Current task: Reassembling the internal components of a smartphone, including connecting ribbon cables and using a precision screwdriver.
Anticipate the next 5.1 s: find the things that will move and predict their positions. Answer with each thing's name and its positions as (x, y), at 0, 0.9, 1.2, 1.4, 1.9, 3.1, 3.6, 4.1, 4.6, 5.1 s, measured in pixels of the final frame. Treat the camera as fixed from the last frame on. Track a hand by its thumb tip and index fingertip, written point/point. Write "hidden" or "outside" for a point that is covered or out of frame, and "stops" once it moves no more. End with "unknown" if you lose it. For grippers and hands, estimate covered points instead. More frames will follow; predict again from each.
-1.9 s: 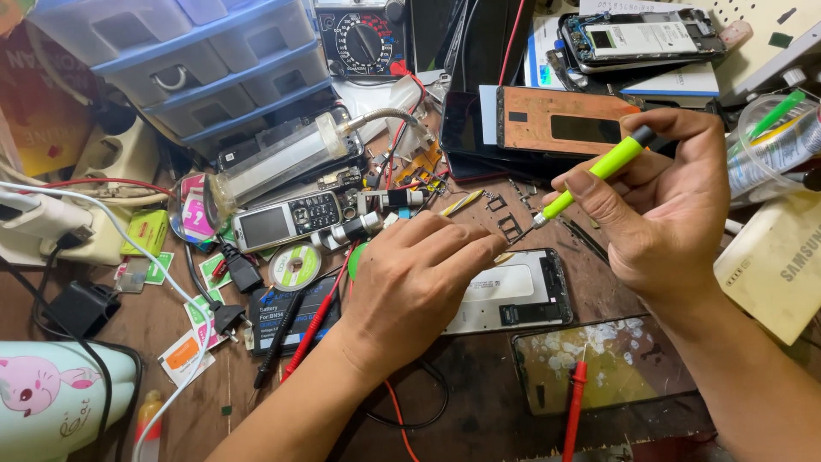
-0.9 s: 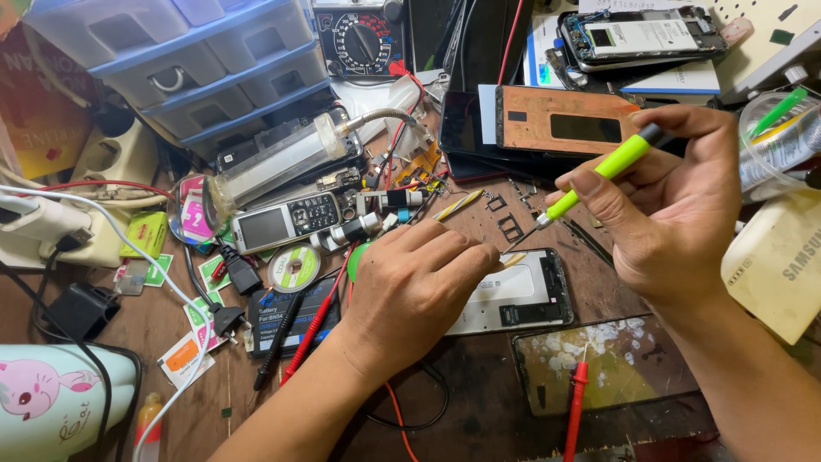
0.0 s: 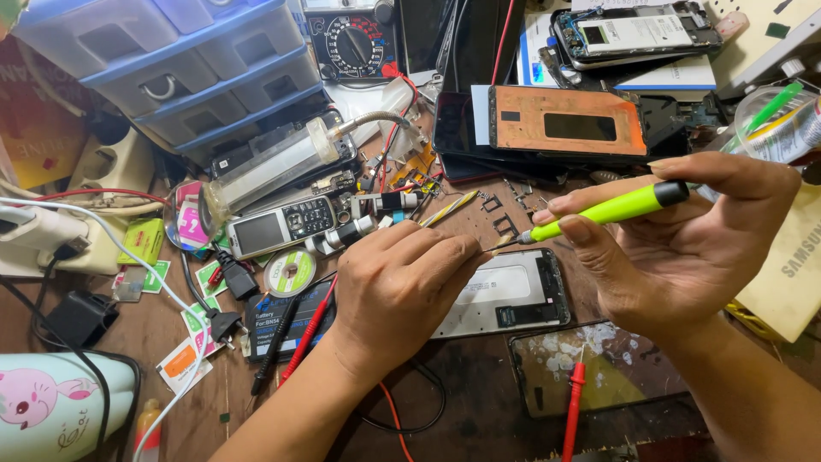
neon green precision screwdriver: (593, 216) (585, 226) (580, 229) (573, 233) (661, 178) (602, 229) (595, 234) (598, 248) (605, 267) (618, 257)
opened smartphone with silver midframe: (491, 295) (491, 295) (491, 295) (491, 295) (495, 293) (492, 275) (491, 276) (491, 277) (492, 275) (497, 273)
left hand: (484, 246)/(468, 255) (479, 240)/(460, 267) (480, 244)/(461, 265) (494, 252)/(472, 262) (518, 357)/(533, 283) (524, 312)/(508, 265) (522, 312)/(510, 262) (517, 312)/(508, 270) (514, 314)/(511, 269) (522, 313)/(514, 266)
right hand: (562, 217)/(673, 170) (548, 239)/(649, 188) (546, 237)/(649, 195) (541, 242)/(637, 199) (620, 167)/(743, 120) (570, 234)/(635, 175) (561, 247)/(612, 186) (611, 236)/(646, 212) (615, 271)/(649, 233) (607, 280)/(669, 233)

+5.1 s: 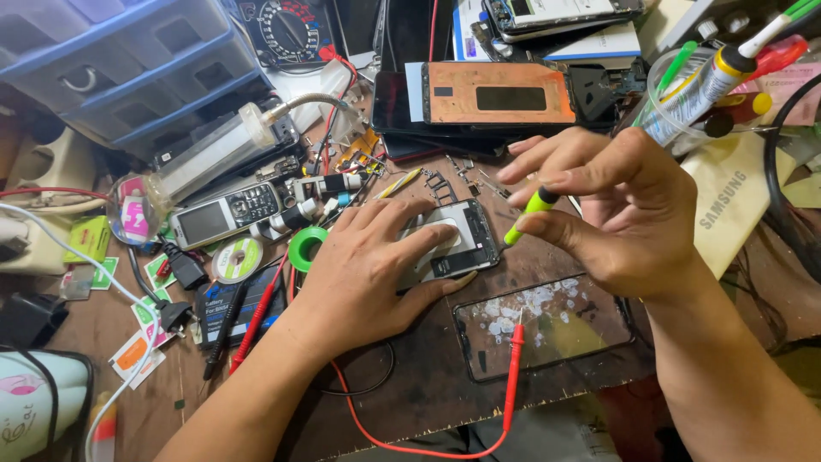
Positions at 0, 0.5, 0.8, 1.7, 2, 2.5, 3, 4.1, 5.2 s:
neon green precision screwdriver: (527, 216) (516, 219) (521, 223) (519, 220) (525, 221) (519, 223) (510, 224) (518, 224) (519, 192)
right hand: (522, 240)/(565, 188) (539, 212)/(561, 187) (544, 224)/(570, 189) (528, 233)/(561, 189) (519, 238)/(572, 193) (527, 245)/(561, 193) (518, 237)/(541, 199) (508, 244)/(554, 201) (502, 222)/(549, 133)

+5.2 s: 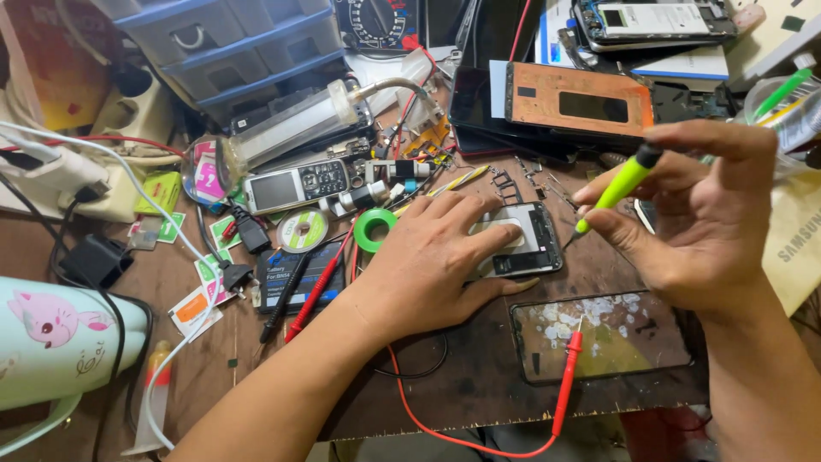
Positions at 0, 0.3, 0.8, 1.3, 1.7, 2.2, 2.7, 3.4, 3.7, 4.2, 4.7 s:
neon green precision screwdriver: (611, 195) (610, 165) (582, 180) (576, 184) (586, 180) (585, 192) (579, 196) stops
left hand: (521, 284)/(512, 237) (520, 294)/(517, 251) (456, 185)/(442, 186) (465, 206)/(448, 209) (478, 215)/(458, 206) (484, 216)/(462, 213) (483, 217)/(461, 226) (482, 218)/(465, 222) (483, 218)/(464, 221) (486, 216)/(465, 227) (496, 219)/(471, 232)
right hand: (582, 224)/(659, 139) (584, 178)/(656, 142) (563, 188)/(609, 162) (555, 192)/(597, 166) (563, 191)/(615, 161) (566, 197)/(630, 163) (561, 204)/(625, 168) (561, 210)/(624, 175) (562, 211)/(623, 177) (559, 212)/(624, 178) (555, 219)/(618, 164)

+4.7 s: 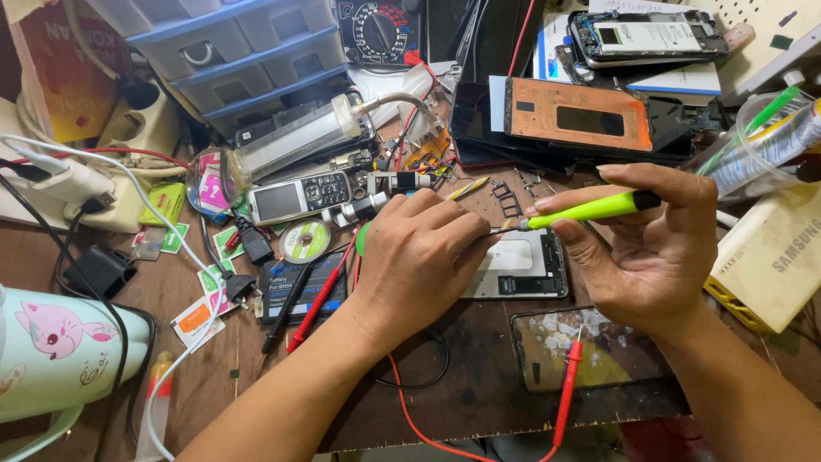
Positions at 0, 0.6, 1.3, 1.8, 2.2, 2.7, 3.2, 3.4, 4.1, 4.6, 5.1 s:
neon green precision screwdriver: (579, 213) (678, 170) (707, 170) (725, 159) (742, 155) (743, 158) (734, 160) (728, 162) (687, 172) (602, 155) (550, 151)
opened smartphone with silver midframe: (495, 264) (500, 264) (495, 270) (454, 210) (471, 208) (494, 232) (491, 255) (501, 267) (515, 256) stops
left hand: (496, 229)/(471, 242) (521, 317)/(524, 241) (515, 279)/(515, 209) (478, 199)/(458, 177) (462, 197)/(424, 179) (498, 241)/(461, 157) (479, 292)/(468, 182) (489, 309)/(466, 197) (502, 310)/(447, 245) (443, 314)/(423, 233) (462, 318)/(429, 230)
right hand: (554, 229)/(614, 176) (659, 166)/(766, 124) (682, 170)/(807, 132) (707, 154)/outside (726, 147)/outside (727, 152)/outside (714, 152)/outside (708, 152)/outside (662, 172)/(769, 129) (580, 161)/(669, 99) (528, 157)/(603, 100)

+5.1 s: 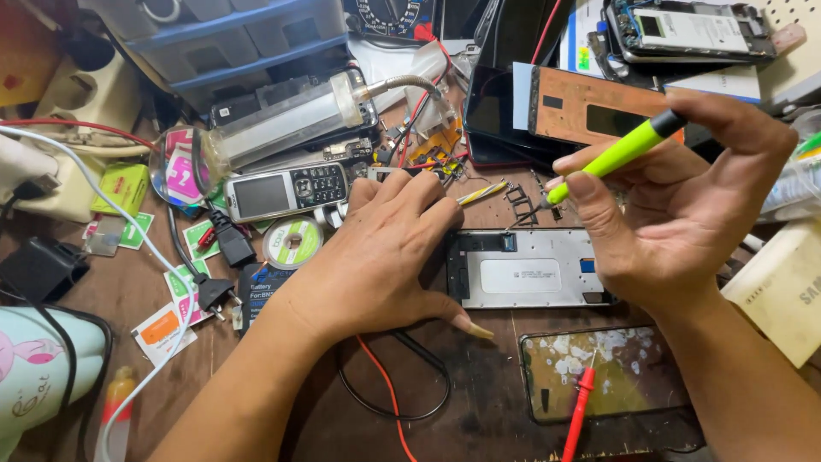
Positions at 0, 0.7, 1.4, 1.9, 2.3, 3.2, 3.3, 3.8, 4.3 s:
neon green precision screwdriver: (600, 167) (575, 167) (555, 183) (534, 185) (520, 199) (524, 200) (531, 198) (529, 195) (526, 193)
opened smartphone with silver midframe: (532, 267) (536, 270) (549, 276) stops
left hand: (469, 337)/(438, 239) (524, 352)/(472, 323) (471, 321)/(459, 237) (474, 326)/(468, 232) (472, 321)/(468, 234) (473, 319)/(472, 232) (474, 318)/(473, 232) (474, 324)/(473, 233) (474, 326)/(475, 231)
right hand: (569, 170)/(680, 114) (544, 182)/(646, 128) (526, 197)/(605, 133) (512, 198)/(579, 139) (513, 190)/(578, 161) (532, 188)/(591, 166) (525, 193)/(602, 159) (521, 195)/(587, 158) (523, 204)/(583, 165)

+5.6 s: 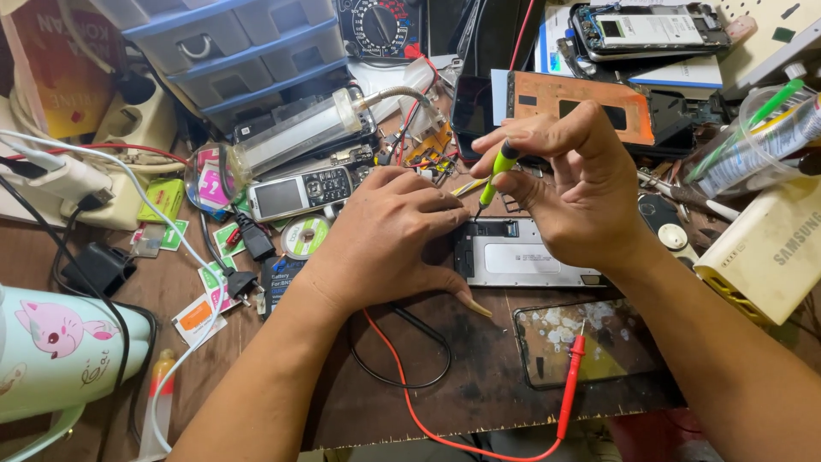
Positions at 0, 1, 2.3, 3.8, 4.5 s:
neon green precision screwdriver: (494, 178) (500, 171) (500, 169) (573, 133) (613, 120)
left hand: (473, 300)/(467, 219) (473, 298)/(467, 218) (474, 302)/(472, 213) (484, 244)/(468, 196) (515, 245)/(495, 193)
right hand: (496, 177)/(534, 152) (499, 181)/(536, 147) (485, 182)/(533, 137) (563, 128)/(631, 79) (610, 109)/(678, 61)

